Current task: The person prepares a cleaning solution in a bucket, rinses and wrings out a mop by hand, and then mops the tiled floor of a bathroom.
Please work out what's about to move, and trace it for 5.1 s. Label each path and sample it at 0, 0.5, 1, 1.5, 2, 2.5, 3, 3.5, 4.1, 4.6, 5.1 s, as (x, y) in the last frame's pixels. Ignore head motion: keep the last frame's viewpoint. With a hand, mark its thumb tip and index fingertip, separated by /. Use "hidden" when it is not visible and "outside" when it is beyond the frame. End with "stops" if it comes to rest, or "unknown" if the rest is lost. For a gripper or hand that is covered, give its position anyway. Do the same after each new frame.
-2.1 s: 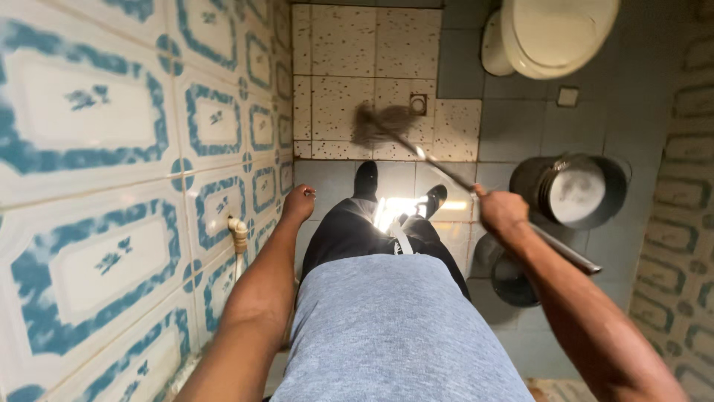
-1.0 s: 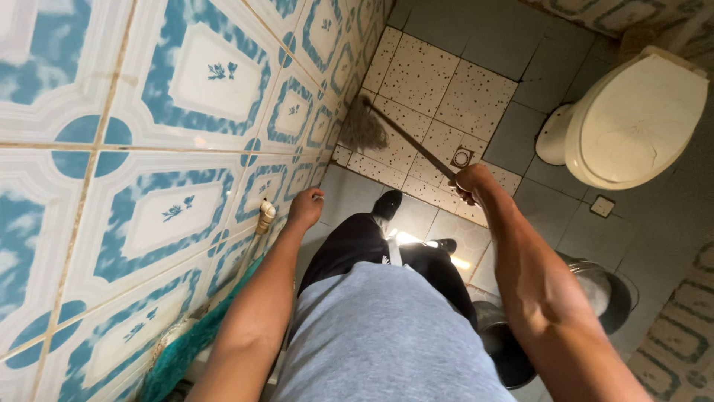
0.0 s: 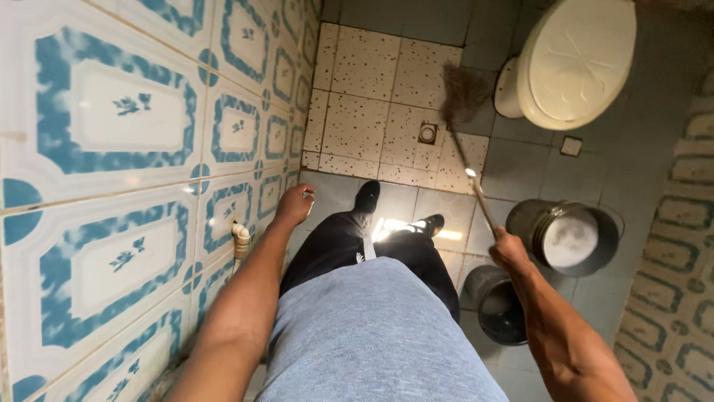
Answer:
string mop with metal handle: (471, 174) (362, 193) (420, 226) (417, 280) (345, 235) (415, 236) (501, 262) (399, 206) (312, 181) (313, 181) (365, 204)
left hand: (310, 197)/(311, 192) (303, 204)/(305, 197) (289, 211)/(292, 206) (292, 211)/(297, 205) (279, 207)/(281, 203) (294, 204)/(295, 198) (324, 206)/(326, 200) (344, 215)/(345, 206) (317, 186)/(319, 189) (283, 205)/(283, 206) (350, 215)/(353, 213)
right hand: (494, 242)/(491, 228) (407, 240)/(407, 219) (444, 272)/(450, 280) (436, 354)/(434, 321) (376, 262)/(372, 255) (448, 273)/(450, 276) (519, 286)/(517, 306) (423, 259)/(425, 248) (403, 226)/(400, 220) (439, 274)/(438, 271) (435, 303)/(434, 299)

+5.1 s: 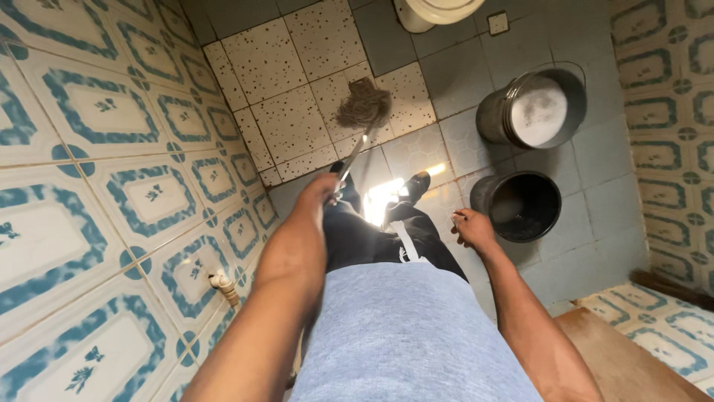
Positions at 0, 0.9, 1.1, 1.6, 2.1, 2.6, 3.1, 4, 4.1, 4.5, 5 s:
string mop with metal handle: (348, 164) (293, 179) (345, 162) (449, 79) outside outside outside outside outside outside outside
left hand: (340, 181)/(342, 178) (288, 227)/(285, 226) (324, 205)/(324, 200) (414, 89)/(407, 96) outside outside outside outside outside outside outside
right hand: (453, 216)/(453, 214) (520, 215)/(514, 218) (537, 228)/(532, 229) (566, 183)/(562, 183) (598, 86)/(594, 86) (627, 57)/(620, 68) (680, 30)/(671, 35) outside outside outside outside

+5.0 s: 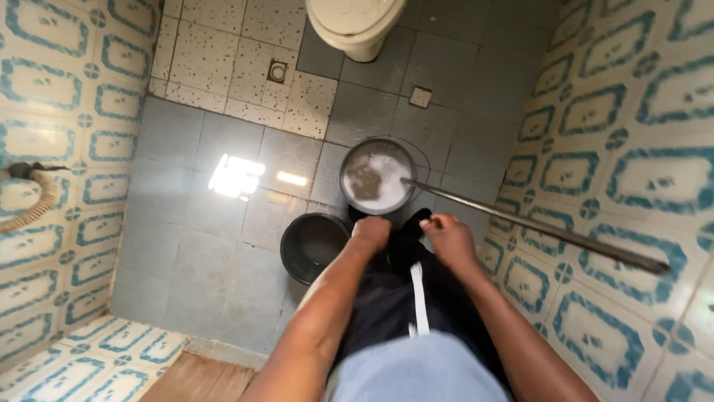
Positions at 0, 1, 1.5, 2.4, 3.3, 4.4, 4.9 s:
string mop with metal handle: (513, 218) (411, 229) (419, 234) (403, 221) (384, 222) (378, 229) (375, 230)
left hand: (381, 234)/(382, 233) (370, 217)/(372, 214) (371, 220)/(372, 217) (359, 167)/(370, 172) (371, 171)/(368, 174) (363, 174)/(373, 173) (378, 176)/(376, 176)
right hand: (423, 222)/(433, 216) (413, 238)/(421, 241) (423, 247)/(429, 248) (408, 225)/(409, 244) (394, 194)/(379, 210) (368, 207)/(369, 205) (360, 203)/(365, 193)

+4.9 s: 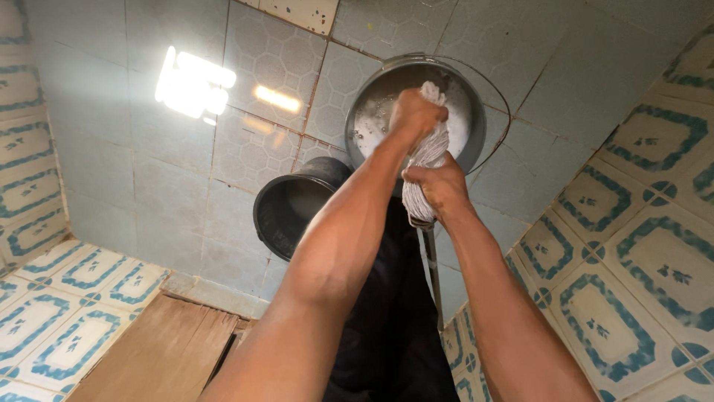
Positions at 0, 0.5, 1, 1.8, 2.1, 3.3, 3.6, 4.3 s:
string mop with metal handle: (425, 223) (421, 216) (477, 228) outside outside outside hidden outside
left hand: (444, 117)/(437, 114) (426, 96)/(419, 94) (412, 88)/(401, 76) (404, 142)/(404, 125) (511, 107)/(497, 96) (452, 79)/(451, 71) outside (476, 40)/(474, 34)
right hand: (405, 173)/(415, 151) (407, 169)/(419, 148) (459, 226)/(463, 244) outside outside outside unknown

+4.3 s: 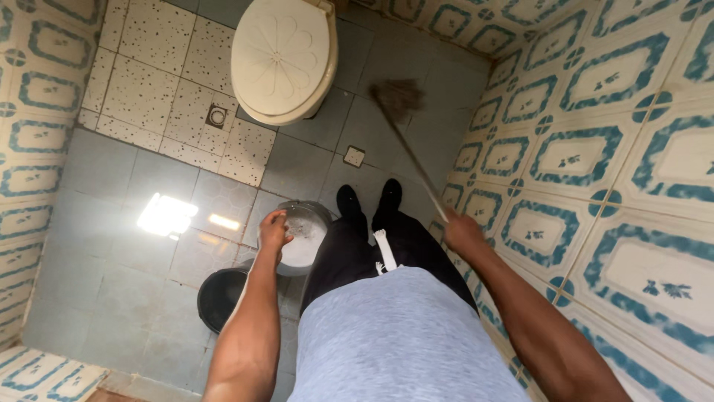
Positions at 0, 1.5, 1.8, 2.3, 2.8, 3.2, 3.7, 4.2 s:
string mop with metal handle: (415, 162) (391, 128) (337, 130) (366, 97) (432, 118) (365, 77) (387, 92) (426, 101)
left hand: (285, 215)/(287, 212) (373, 169)/(377, 184) (345, 169)/(345, 166) (337, 151)/(339, 139) (413, 154)/(412, 159) (362, 113)/(360, 113) (384, 154)/(385, 150) (418, 141)/(406, 146)
right hand: (448, 222)/(442, 207) (399, 170)/(400, 175) (379, 150)/(373, 149) (475, 199)/(469, 201) (480, 213)/(474, 214) (480, 195)/(474, 194) (480, 199)/(472, 199) (467, 178)/(461, 178)

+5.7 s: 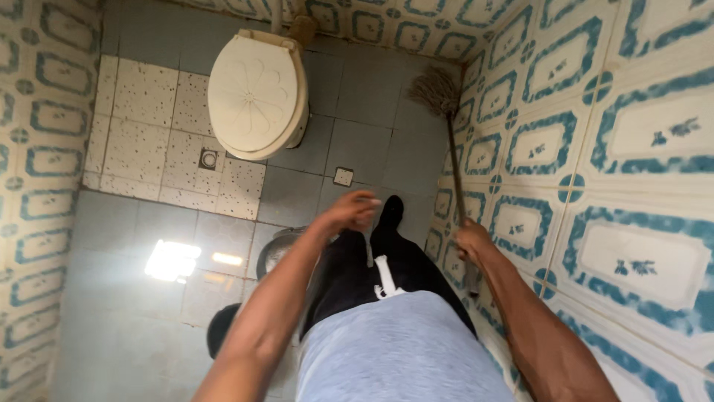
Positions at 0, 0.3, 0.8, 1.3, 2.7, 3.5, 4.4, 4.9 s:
string mop with metal handle: (456, 179) (401, 173) (375, 178) (468, 190) (448, 231) (420, 161) (356, 184) (412, 188)
left hand: (377, 203)/(374, 197) (305, 230)/(308, 230) (296, 244)/(299, 244) (324, 224)/(326, 225) (326, 193)/(330, 196) (298, 223)/(301, 226) (280, 265)/(283, 265) (289, 250)/(292, 250)
right hand: (455, 231)/(463, 222) (393, 227)/(400, 214) (400, 216)/(400, 210) (465, 245)/(473, 231) (458, 289)/(466, 272) (438, 203)/(446, 211) (383, 231)/(391, 212) (430, 254)/(428, 248)

